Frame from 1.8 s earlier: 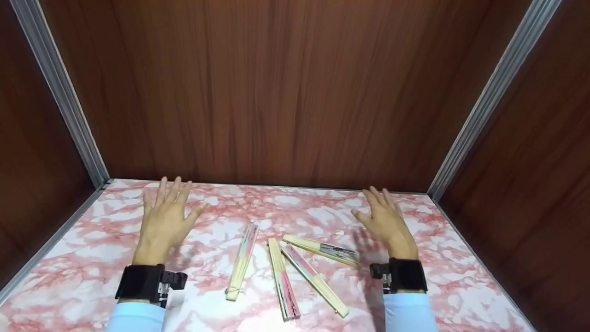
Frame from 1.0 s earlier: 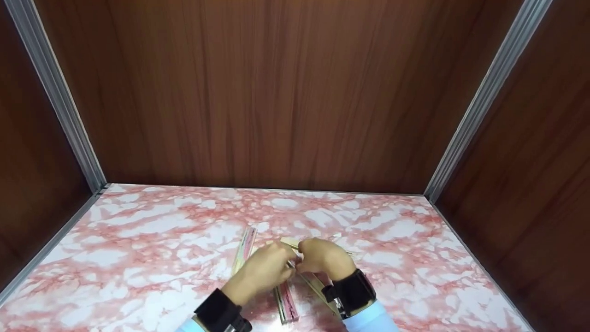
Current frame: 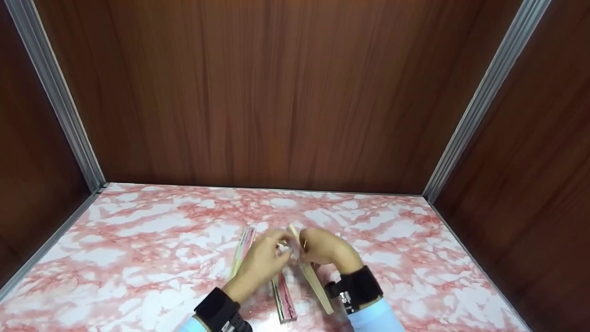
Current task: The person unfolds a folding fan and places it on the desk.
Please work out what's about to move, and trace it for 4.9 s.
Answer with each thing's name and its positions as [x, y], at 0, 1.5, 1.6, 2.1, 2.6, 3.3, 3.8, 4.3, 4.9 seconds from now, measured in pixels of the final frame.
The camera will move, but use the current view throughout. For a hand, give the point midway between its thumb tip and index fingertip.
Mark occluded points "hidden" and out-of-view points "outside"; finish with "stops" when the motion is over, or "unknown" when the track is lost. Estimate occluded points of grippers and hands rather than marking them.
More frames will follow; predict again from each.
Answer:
pink and mint folding fan: [309, 270] [286, 217] [283, 215] [288, 202] [283, 198] [284, 194] [284, 188] [282, 184] [280, 178]
left hand: [297, 243] [288, 222] [287, 220] [288, 209] [283, 205] [281, 207] [276, 205] [271, 204] [265, 198]
right hand: [305, 254] [299, 200] [299, 200] [291, 199] [287, 195] [291, 199] [300, 195] [306, 194] [313, 193]

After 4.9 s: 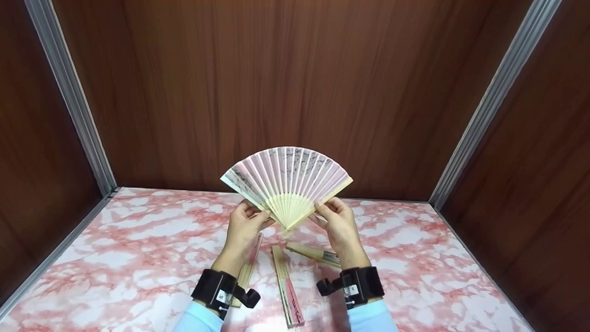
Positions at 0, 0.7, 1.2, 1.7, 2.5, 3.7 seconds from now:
pink and mint folding fan: [288, 184] [286, 178] [286, 176] [285, 176] [286, 172] [287, 171]
right hand: [320, 199] [324, 197] [325, 196] [325, 196] [324, 197] [308, 198]

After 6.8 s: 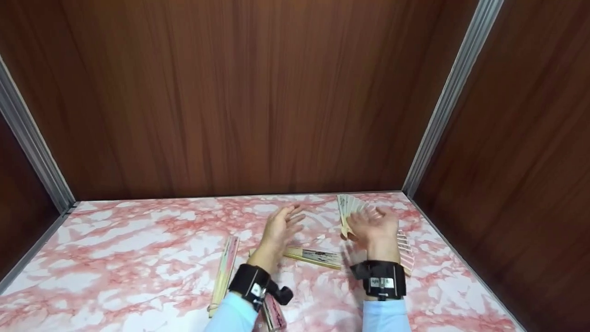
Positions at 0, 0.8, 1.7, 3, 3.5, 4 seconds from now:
white bird-and-blossom folding fan: [312, 257] [312, 257] [300, 268] [287, 238] [274, 203] [269, 195]
left hand: [302, 202] [265, 250] [262, 271] [266, 245] [261, 227] [269, 223]
right hand: [373, 203] [282, 237] [278, 264] [259, 240] [307, 183] [269, 208]

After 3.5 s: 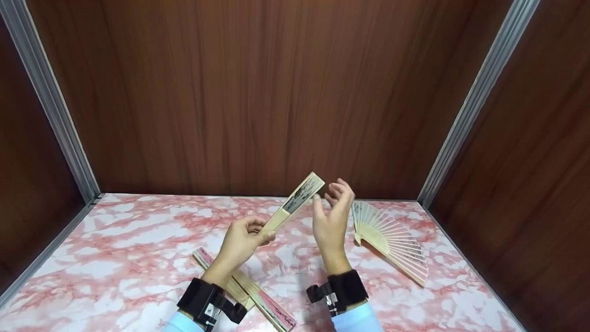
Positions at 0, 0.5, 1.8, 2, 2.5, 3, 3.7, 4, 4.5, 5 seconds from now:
white bird-and-blossom folding fan: [291, 206] [286, 197] [282, 201] [282, 198] [279, 193] [276, 188] [273, 183] [273, 182] [271, 180] [269, 179]
left hand: [277, 228] [284, 224] [282, 222] [281, 221] [277, 220] [273, 218] [270, 212] [270, 212] [266, 206] [263, 205]
right hand: [324, 188] [285, 210] [286, 210] [287, 210] [291, 207] [295, 204] [299, 201] [301, 201] [304, 201] [306, 201]

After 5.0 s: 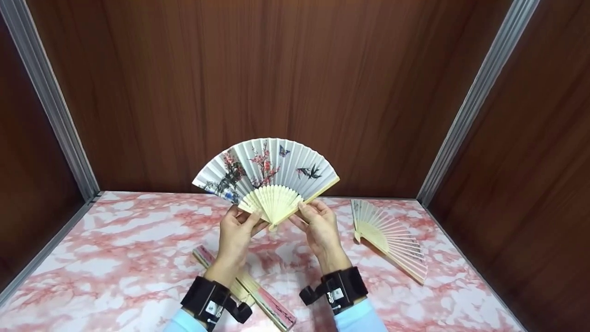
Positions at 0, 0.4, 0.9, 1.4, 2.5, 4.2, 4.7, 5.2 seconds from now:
white bird-and-blossom folding fan: [267, 177] [264, 176] [259, 176] [259, 178] [274, 201] [313, 236] stops
left hand: [262, 203] [259, 203] [251, 201] [262, 205] [261, 209] [286, 225] stops
right hand: [304, 199] [304, 201] [301, 203] [303, 201] [282, 217] unknown

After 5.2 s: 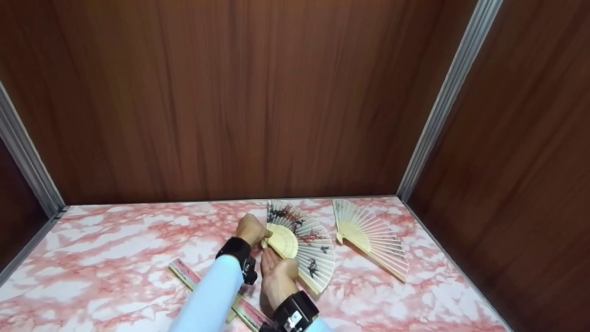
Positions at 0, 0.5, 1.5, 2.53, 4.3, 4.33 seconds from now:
left hand: [270, 230] [271, 230] [254, 207] [238, 263] [226, 305] [226, 305]
right hand: [288, 254] [283, 256] [278, 233] [241, 253] [258, 293] [258, 293]

